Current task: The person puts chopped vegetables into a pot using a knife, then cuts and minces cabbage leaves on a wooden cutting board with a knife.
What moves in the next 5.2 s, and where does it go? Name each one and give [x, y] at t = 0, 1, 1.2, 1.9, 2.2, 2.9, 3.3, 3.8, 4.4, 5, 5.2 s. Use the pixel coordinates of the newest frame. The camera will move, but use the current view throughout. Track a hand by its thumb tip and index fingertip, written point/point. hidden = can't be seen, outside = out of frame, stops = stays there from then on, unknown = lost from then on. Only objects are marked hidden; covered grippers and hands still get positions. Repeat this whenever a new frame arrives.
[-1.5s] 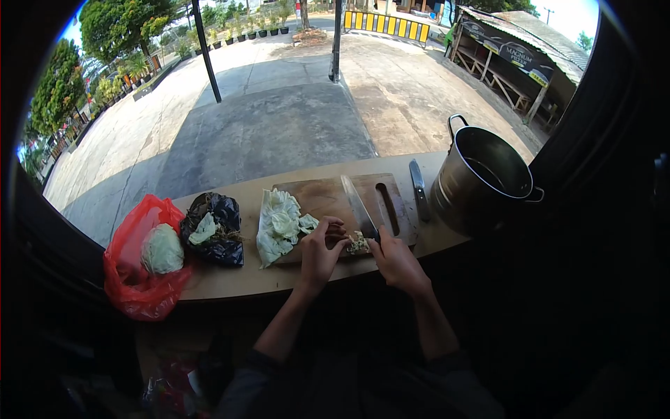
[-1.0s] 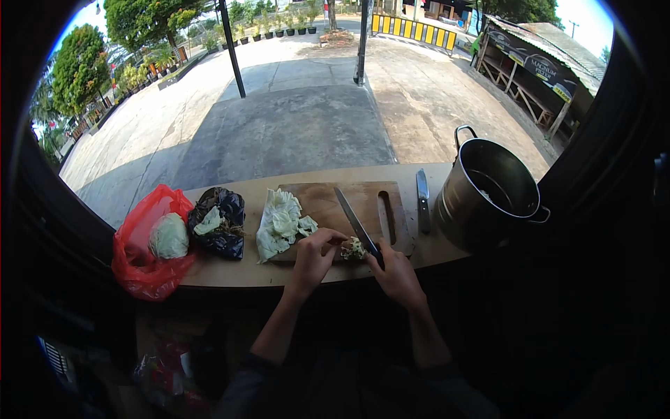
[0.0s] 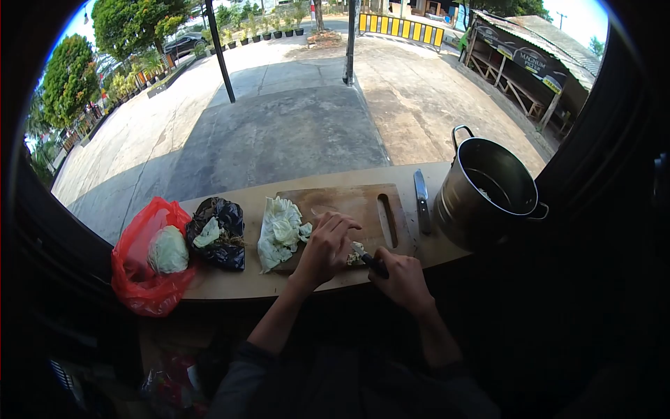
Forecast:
large kitchen knife with black handle: [357, 255] [356, 235] [358, 231] [507, 158] [511, 159] [511, 163] [510, 163] [512, 165] [413, 213] [359, 237] [368, 240]
small heap of chopped cabbage: [355, 253] [356, 254] [357, 247] [490, 173] [485, 196] [485, 196] [485, 196] [485, 196] [485, 196] hidden hidden
small portion of cabbage leaf: [306, 230] [306, 230] [306, 230] [306, 230] [306, 230] [306, 230] [306, 230] [306, 230] [306, 230] [326, 236] [342, 242]
left hand: [348, 237]/[354, 229] [351, 254]/[355, 242] [352, 246]/[357, 236] [497, 167]/[497, 161] [504, 163]/[506, 155] [507, 174]/[506, 168] [498, 171]/[499, 164] [497, 176]/[500, 171] [354, 212]/[353, 203] [318, 241]/[326, 231] [338, 247]/[337, 240]
right hand: [371, 275]/[378, 257] [365, 263]/[367, 275] [367, 257]/[368, 272] [507, 185]/[509, 198] [511, 188]/[514, 201] [511, 187]/[513, 200] [510, 186]/[512, 200] [511, 187]/[513, 200] [432, 240]/[430, 246] [370, 264]/[372, 274] [374, 264]/[380, 270]

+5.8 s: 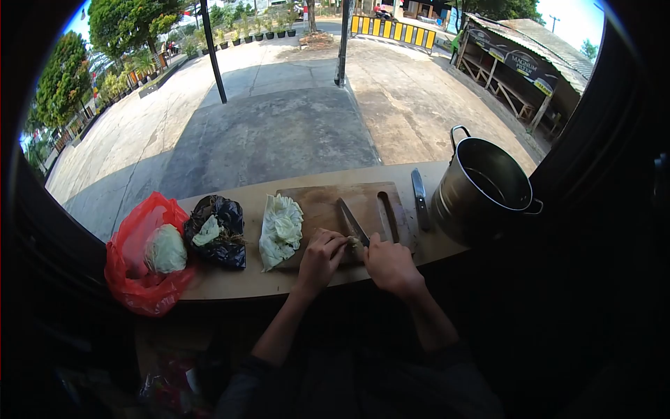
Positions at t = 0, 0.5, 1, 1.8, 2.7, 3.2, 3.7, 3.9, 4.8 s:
large kitchen knife with black handle: [358, 230] [348, 226] [351, 231] [350, 230] [341, 228] [341, 232] [339, 227] [338, 231] [333, 227]
left hand: [345, 247]/[345, 241] [343, 248]/[344, 240] [343, 248]/[344, 241] [342, 248]/[342, 240] [339, 247]/[336, 240] [336, 250]/[334, 242] [335, 250]/[333, 242] [333, 246]/[329, 238] [330, 247]/[327, 244]
right hand: [364, 250]/[375, 248] [352, 251]/[363, 251] [353, 252]/[365, 250] [352, 253]/[364, 250] [348, 258]/[358, 254] [345, 257]/[356, 250] [345, 250]/[357, 248] [342, 254]/[355, 253] [339, 257]/[350, 254]

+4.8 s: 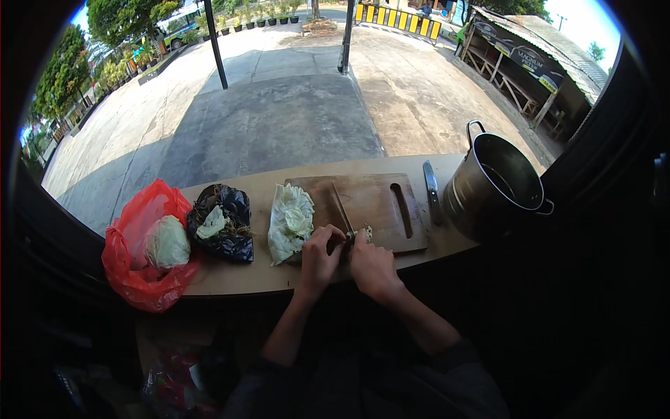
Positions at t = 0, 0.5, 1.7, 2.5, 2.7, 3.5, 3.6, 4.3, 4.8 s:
large kitchen knife with black handle: [347, 220] [349, 227] [342, 223] [342, 231] [338, 225] [337, 232] [335, 227] [345, 224] [349, 229]
left hand: [343, 241]/[341, 237] [342, 242]/[338, 239] [340, 246]/[335, 240] [337, 243]/[331, 238] [337, 245]/[331, 242] [336, 249]/[331, 243] [336, 248]/[332, 242] [335, 243]/[331, 239] [320, 243]/[330, 238]
right hand: [353, 251]/[363, 247] [355, 253]/[366, 244] [348, 245]/[360, 244] [348, 256]/[359, 250] [345, 252]/[357, 246] [345, 261]/[356, 256] [342, 256]/[354, 251] [354, 246]/[365, 241] [371, 255]/[378, 242]

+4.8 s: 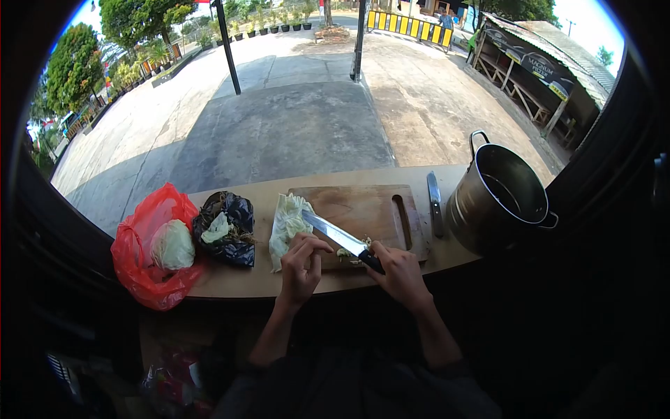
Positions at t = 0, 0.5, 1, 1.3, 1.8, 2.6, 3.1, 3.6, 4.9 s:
large kitchen knife with black handle: [347, 240] [375, 236] [382, 230] [383, 235] [384, 239] [374, 243] [372, 244] [367, 234] [366, 236]
small portion of cabbage leaf: [349, 253] [357, 250] [355, 251] [354, 251] [357, 252] [359, 245] [356, 241] [355, 239] [359, 243]
left hand: [318, 252]/[326, 248] [339, 251]/[343, 246] [339, 255]/[370, 242] [343, 256]/[370, 247] [351, 260]/[370, 250] [365, 251]/[366, 243] [363, 257]/[365, 250] [364, 255]/[362, 248] [354, 252]/[358, 239]
right hand: [368, 267]/[375, 254] [388, 260]/[396, 256] [394, 255]/[398, 256] [396, 261]/[399, 262] [397, 264]/[398, 265] [384, 268]/[394, 270] [381, 269]/[391, 269] [378, 260]/[386, 258] [373, 262]/[383, 261]

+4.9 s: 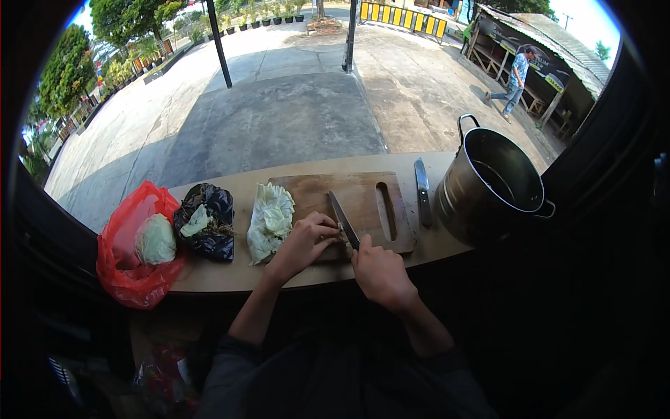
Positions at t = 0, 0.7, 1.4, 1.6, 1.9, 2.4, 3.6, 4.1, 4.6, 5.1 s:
large kitchen knife with black handle: [347, 226] [339, 224] [335, 218] [336, 217] [332, 216] [331, 223] [324, 217] [326, 220] [327, 223] [325, 228]
left hand: [334, 243]/[339, 230] [332, 240]/[330, 230] [331, 239]/[330, 228] [330, 241]/[326, 222] [328, 239]/[321, 222] [327, 243]/[323, 233] [324, 241]/[319, 230] [318, 242]/[311, 225] [315, 240]/[315, 232] [319, 247]/[318, 235]
right hand: [354, 254]/[365, 252] [345, 253]/[356, 248] [342, 252]/[350, 248] [347, 240]/[356, 235] [342, 241]/[353, 239] [346, 254]/[353, 250] [336, 245]/[347, 242] [339, 245]/[351, 241] [338, 248]/[352, 248] [335, 261]/[344, 256]

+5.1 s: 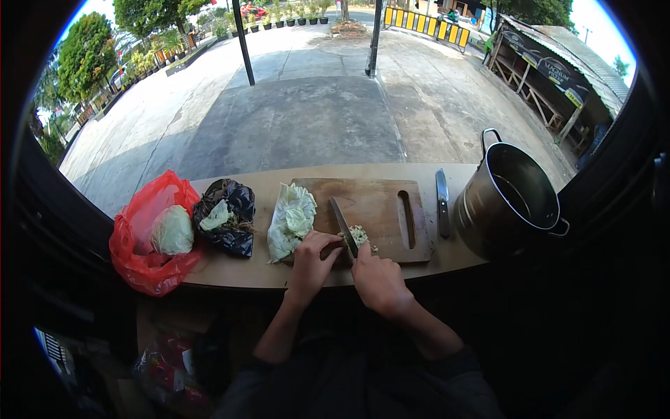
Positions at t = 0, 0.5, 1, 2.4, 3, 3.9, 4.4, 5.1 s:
large kitchen knife with black handle: [347, 231] [341, 223] [342, 231] [334, 226] [347, 218] [350, 224] [342, 245] [362, 248]
left hand: [339, 250]/[339, 238] [338, 247]/[337, 238] [339, 248]/[334, 242] [336, 248]/[329, 241] [336, 242]/[333, 235] [342, 254]/[343, 245] [348, 239]/[346, 237] [348, 224]/[352, 222]
right hand: [353, 264]/[363, 261] [351, 254]/[361, 248] [353, 259]/[362, 254] [346, 256]/[353, 252] [357, 246]/[367, 241] [355, 251]/[360, 255] [355, 269]/[364, 249] [367, 269]/[379, 258]

